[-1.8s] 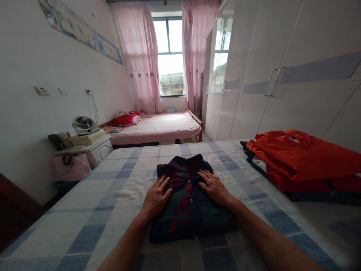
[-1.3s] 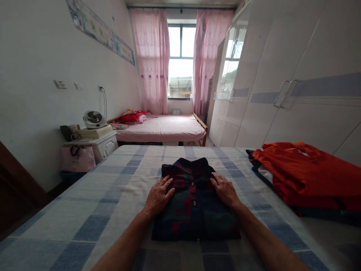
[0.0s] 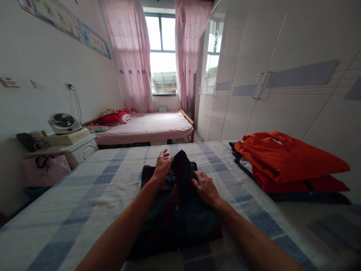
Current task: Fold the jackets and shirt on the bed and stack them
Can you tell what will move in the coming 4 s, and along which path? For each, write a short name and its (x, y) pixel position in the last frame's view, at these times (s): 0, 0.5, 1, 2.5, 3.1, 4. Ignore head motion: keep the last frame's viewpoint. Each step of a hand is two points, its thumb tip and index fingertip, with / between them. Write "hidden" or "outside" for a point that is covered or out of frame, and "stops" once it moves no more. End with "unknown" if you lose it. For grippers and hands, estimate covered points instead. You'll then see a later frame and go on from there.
dark plaid buttoned shirt: (178, 203) (178, 203) (171, 186) (283, 147) (278, 147) (278, 147)
left hand: (172, 157)/(167, 149) (161, 252)/(186, 234) (160, 216)/(174, 192) (143, 195)/(146, 194) (142, 195)/(145, 190) (141, 194)/(144, 190)
right hand: (193, 178)/(192, 172) (198, 171)/(197, 165) (186, 243)/(176, 234) (348, 163)/(350, 160) (203, 176)/(200, 171) (204, 177)/(201, 173)

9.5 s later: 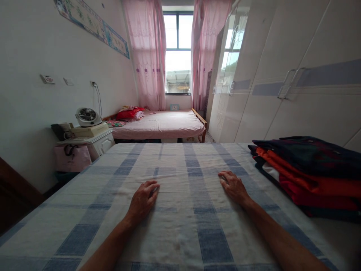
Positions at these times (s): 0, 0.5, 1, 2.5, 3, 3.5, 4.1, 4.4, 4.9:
dark plaid buttoned shirt: (309, 154) (309, 154) (309, 154) (309, 154) (309, 154) (315, 150) (155, 152) (142, 171) (145, 181)
left hand: (157, 190)/(160, 186) (156, 190)/(161, 186) (156, 190)/(161, 186) (206, 165)/(209, 162) (303, 157)/(298, 148) (286, 126)/(281, 130) (158, 90)/(156, 93) (113, 130)/(111, 130) (136, 164)/(132, 164)

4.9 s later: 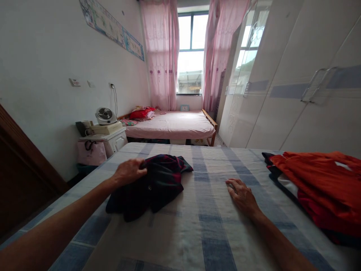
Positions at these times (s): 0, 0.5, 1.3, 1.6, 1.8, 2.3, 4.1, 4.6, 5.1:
dark plaid buttoned shirt: (152, 183) (91, 162) (122, 209) stops
orange jacket: (327, 179) (327, 179) (327, 179) (327, 179) (346, 186) (238, 167) hidden hidden (131, 173)
left hand: (145, 166)/(141, 166) (93, 144)/(89, 148) unknown
right hand: (230, 187)/(226, 183) (230, 187)/(225, 183) (285, 173)/(279, 164) (339, 177)/(341, 168) (332, 179)/(337, 174) (222, 172)/(221, 169) (256, 188)/(251, 184) (252, 191)/(248, 187) (277, 182)/(270, 178)

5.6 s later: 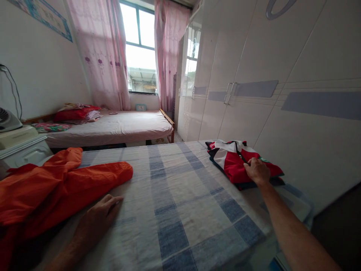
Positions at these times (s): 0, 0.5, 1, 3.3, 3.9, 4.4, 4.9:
red jacket with white collar: (244, 162) (212, 149) (157, 204) hidden hidden (27, 200) (27, 200)
teal zip jacket: (248, 184) (248, 184) (248, 184) (248, 184) (248, 184) (248, 184) (242, 163)
left hand: (119, 204)/(122, 201) (118, 202)/(122, 200) (96, 197)/(103, 190) unknown
right hand: (245, 164)/(248, 164) (213, 145)/(217, 147) (191, 161)/(192, 162) (209, 171)/(207, 172) (209, 171)/(208, 172) (224, 160)/(222, 159) (243, 163)/(246, 163)

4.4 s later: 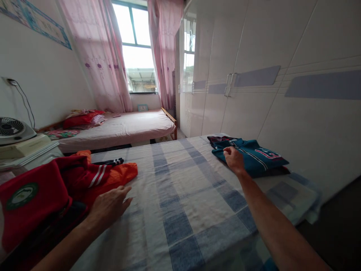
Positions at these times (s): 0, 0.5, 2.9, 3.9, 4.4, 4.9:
teal zip jacket: (254, 157) (245, 155) (137, 164) (118, 177) (39, 182) (43, 184)
left hand: (129, 197)/(130, 191) (122, 190)/(124, 187) (119, 141)/(118, 153) (105, 148)/(103, 137) (37, 180)/(34, 169) (45, 172)/(33, 158)
right hand: (225, 153)/(224, 151) (245, 154)/(249, 154) (217, 164)/(215, 164) stops

